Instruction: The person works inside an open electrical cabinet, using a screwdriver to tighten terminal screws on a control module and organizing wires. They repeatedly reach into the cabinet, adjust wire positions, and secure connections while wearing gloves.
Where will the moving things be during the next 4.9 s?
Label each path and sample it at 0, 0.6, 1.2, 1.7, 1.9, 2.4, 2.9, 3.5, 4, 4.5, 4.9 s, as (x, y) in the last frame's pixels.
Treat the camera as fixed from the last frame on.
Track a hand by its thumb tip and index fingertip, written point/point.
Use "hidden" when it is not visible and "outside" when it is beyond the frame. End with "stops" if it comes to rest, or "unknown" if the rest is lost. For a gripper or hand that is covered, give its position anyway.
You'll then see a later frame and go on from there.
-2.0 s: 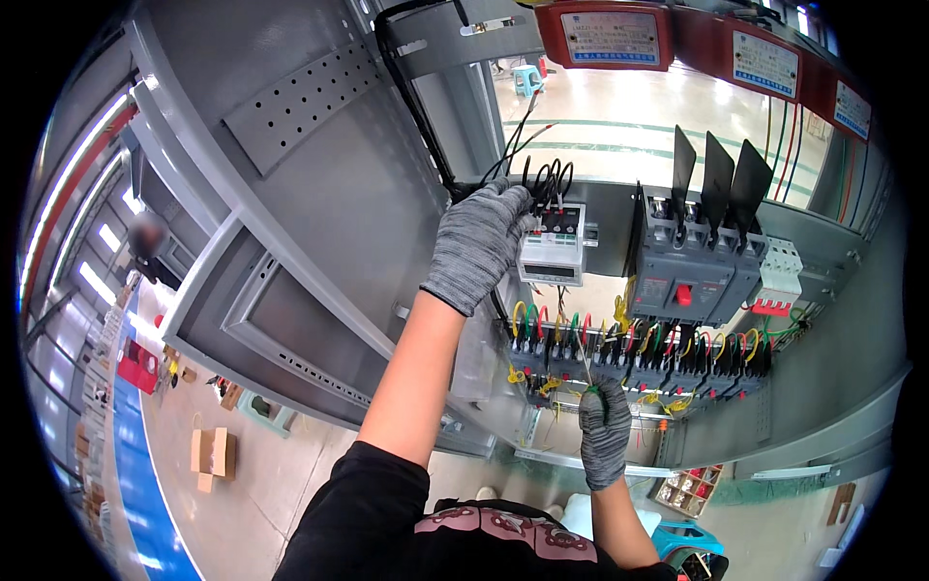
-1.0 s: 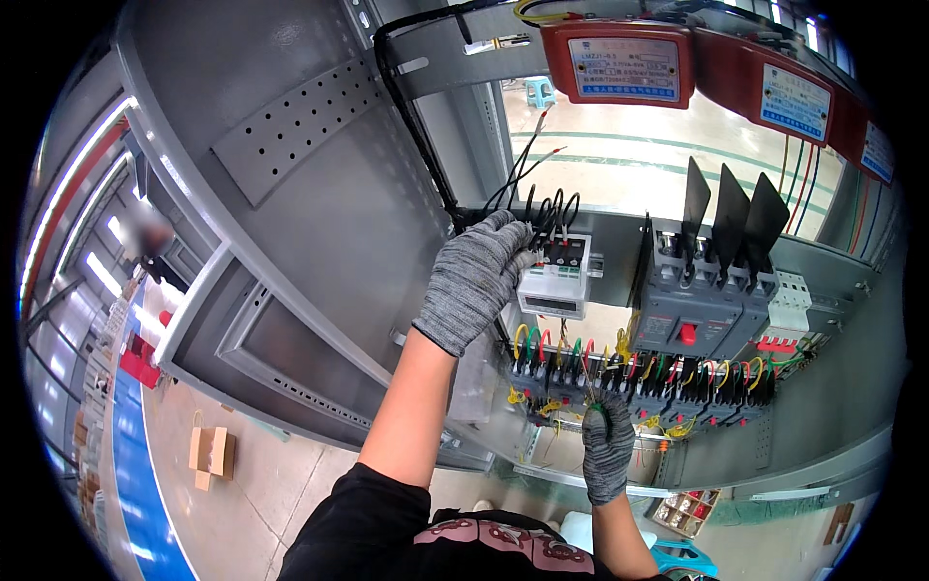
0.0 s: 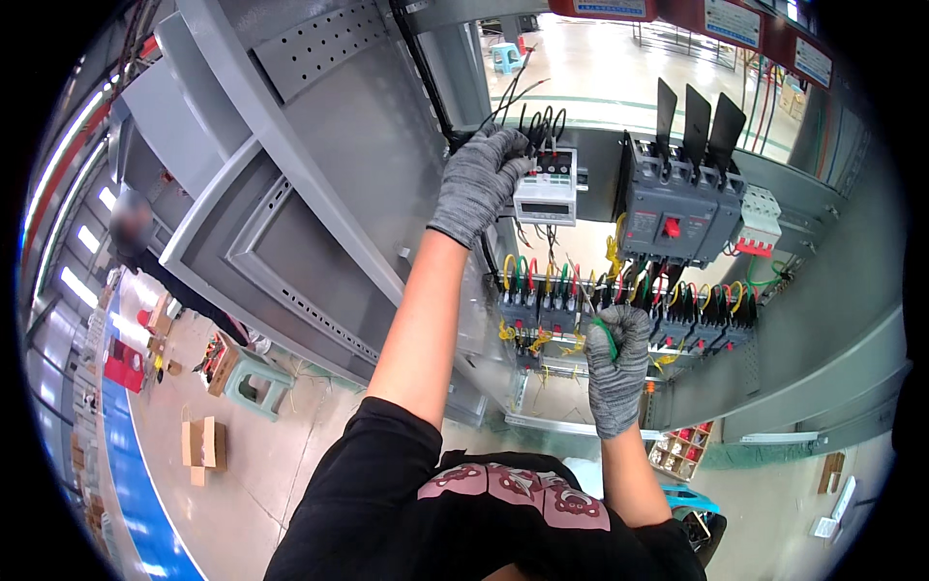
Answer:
green-handled screwdriver: (598, 320) (605, 323) (598, 320) (576, 240) (560, 236) (544, 231) (532, 224) (529, 202) (531, 201) (528, 204) (542, 210)
right hand: (593, 329)/(606, 315) (602, 335)/(613, 321) (590, 324)/(601, 308) (575, 251)/(579, 234) (561, 247)/(567, 230) (547, 240)/(557, 225) (541, 222)/(530, 222) (527, 238)/(541, 216) (533, 239)/(532, 213) (528, 235)/(543, 210) (539, 236)/(550, 209)

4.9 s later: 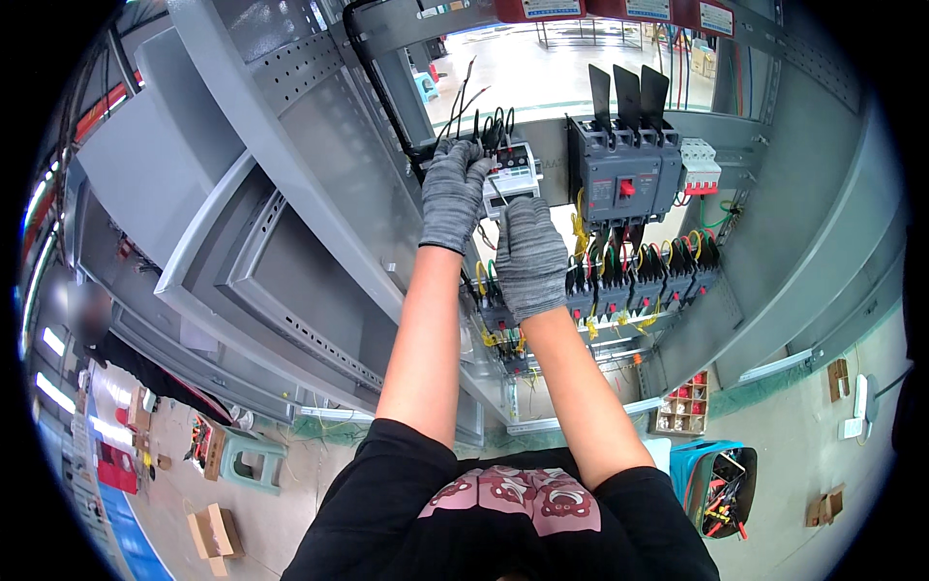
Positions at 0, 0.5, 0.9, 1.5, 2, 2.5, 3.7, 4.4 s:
green-handled screwdriver: (505, 203) (499, 205) (499, 209) (497, 213) (497, 218) (497, 223) (500, 210) (511, 224)
black wire with red terminal: (483, 153) (481, 155) (482, 160) (475, 157) (470, 164) (467, 166) (480, 160) (467, 152)
left hand: (486, 163)/(474, 153) (483, 164)/(473, 159) (483, 168)/(472, 161) (473, 166)/(464, 160) (472, 174)/(463, 169) (467, 174)/(460, 170) (481, 168)/(476, 165) (462, 160)/(465, 155)
right hand: (508, 227)/(512, 201) (499, 238)/(491, 223) (498, 249)/(487, 221) (493, 252)/(481, 228) (491, 260)/(478, 233) (497, 256)/(487, 239) (495, 255)/(486, 226) (513, 237)/(517, 227)

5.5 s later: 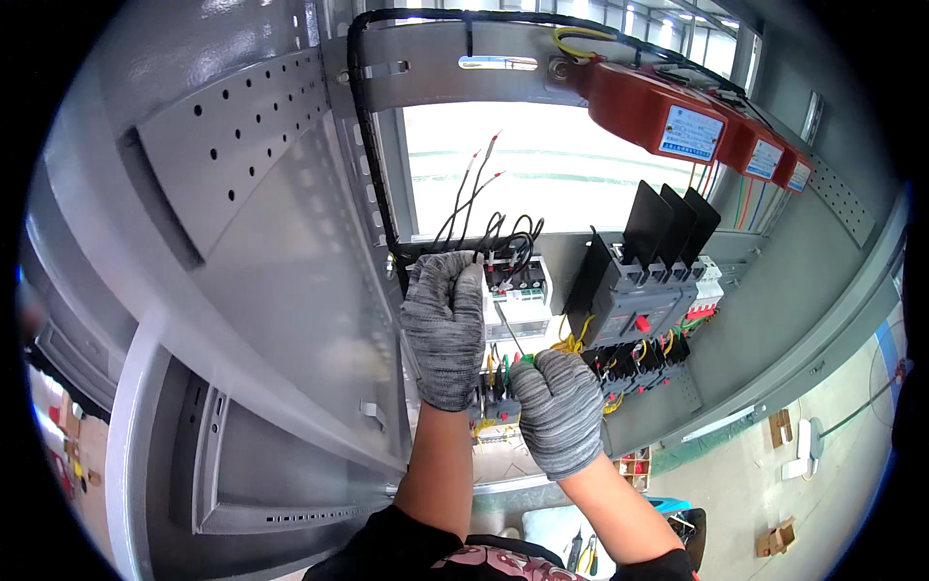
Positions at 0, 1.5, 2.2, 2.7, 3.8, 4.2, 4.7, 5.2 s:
green-handled screwdriver: (524, 356) (519, 341) (520, 339) (521, 339) (514, 332) stops
left hand: (473, 268)/(473, 262) (488, 276)/(478, 270) (479, 275)/(469, 264) (481, 280)/(468, 269) (489, 274)/(470, 237) (487, 270)/(466, 247) (484, 269)/(467, 235) (490, 272)/(478, 244)
right hand: (518, 393)/(519, 368) (522, 370)/(526, 350) (526, 373)/(523, 347) (528, 371)/(525, 345) (523, 359)/(523, 341) (522, 354)/(524, 334) stops

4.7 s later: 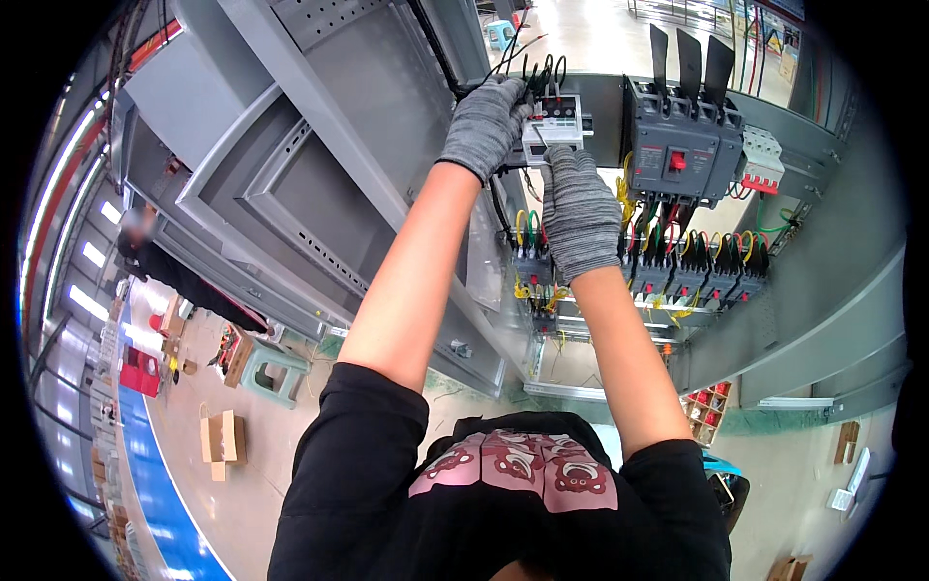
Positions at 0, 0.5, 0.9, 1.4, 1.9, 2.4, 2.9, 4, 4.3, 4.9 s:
green-handled screwdriver: (547, 148) (550, 149) (549, 150) (553, 159) (568, 173) (597, 145) (568, 59) stops
left hand: (532, 110)/(519, 85) (535, 110)/(526, 89) (530, 105)/(516, 88) (533, 113)/(521, 95) (527, 114)/(516, 103) (526, 117)/(514, 105) (525, 122)/(513, 106) (523, 123)/(514, 97) (523, 127)/(514, 103) (524, 117)/(512, 96)
right hand: (551, 166)/(559, 153) (553, 167)/(560, 155) (553, 169)/(559, 161) (554, 194)/(559, 163) (571, 189)/(578, 169) (593, 162)/(601, 138) (570, 73)/(571, 50) stops

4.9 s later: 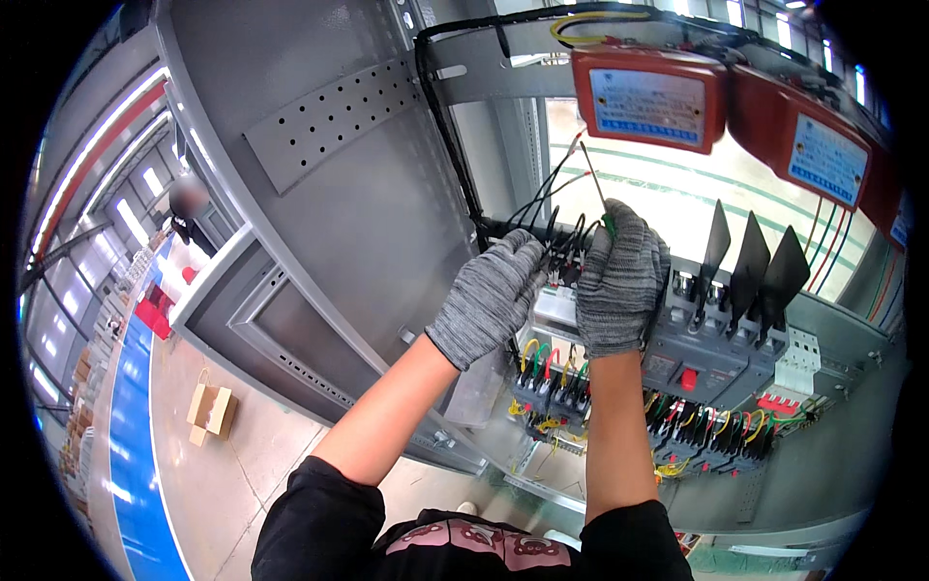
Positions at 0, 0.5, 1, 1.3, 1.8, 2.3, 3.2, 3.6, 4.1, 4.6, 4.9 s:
green-handled screwdriver: (607, 216) (607, 219) (608, 219) (606, 220) (605, 221) (604, 222) (604, 222) (606, 216) (606, 214) (625, 336) (611, 351)
black wire with red terminal: (547, 256) (549, 258) (559, 259) (550, 258) (549, 252) (537, 259) (549, 259) (554, 258) (537, 255) (547, 288) (565, 300)
left hand: (540, 274)/(535, 244) (539, 274)/(537, 248) (537, 276)/(542, 250) (537, 281)/(536, 252) (539, 275)/(536, 253) (535, 280)/(530, 258) (538, 279)/(538, 252) (544, 278)/(543, 249) (537, 268)/(532, 254) (560, 305)/(559, 308) (574, 324)/(571, 325)
right hand: (601, 231)/(612, 204) (602, 232)/(611, 206) (605, 233)/(613, 207) (600, 235)/(612, 208) (601, 236)/(610, 208) (598, 237)/(607, 208) (599, 235)/(610, 206) (604, 232)/(611, 207) (608, 224)/(611, 205) (596, 339)/(599, 330) (578, 346)/(582, 350)

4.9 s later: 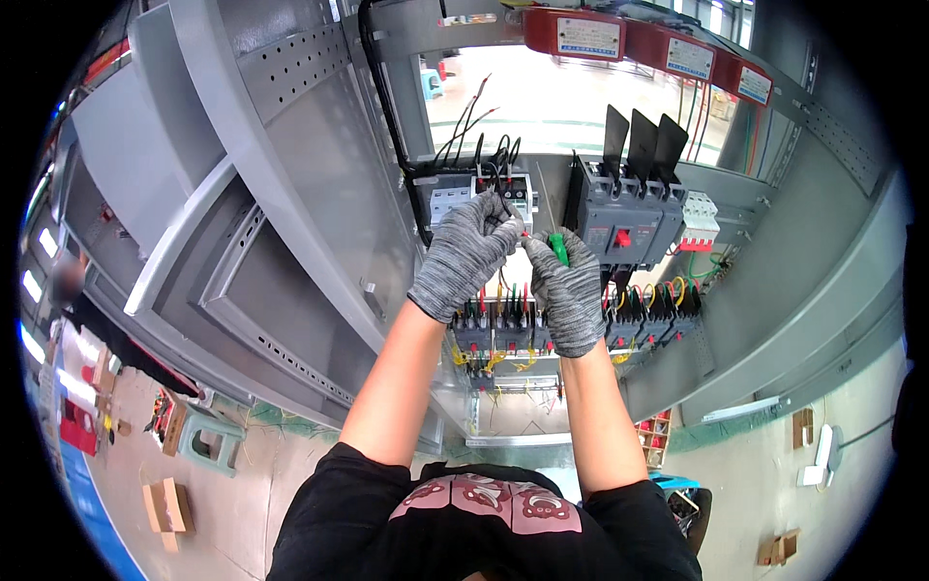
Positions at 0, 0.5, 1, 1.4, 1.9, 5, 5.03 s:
green-handled screwdriver: (556, 237) (558, 297) (600, 546) (601, 545) (582, 523) (619, 526) (619, 526)
red-handled pliers: hidden hidden (662, 532) (662, 532) (662, 532) (710, 533) (712, 527)
left hand: (520, 223)/(516, 227) (501, 218)/(502, 208) (439, 177)/(437, 167) (455, 182)/(446, 157) (459, 176)/(459, 192) (441, 190)/(443, 176) (445, 194)/(443, 175)
right hand: (528, 242)/(530, 246) (539, 301)/(544, 291) (586, 545)/(588, 542) (585, 546)/(587, 545) (572, 530)/(576, 530) (697, 532)/(701, 533) (693, 531)/(699, 530)

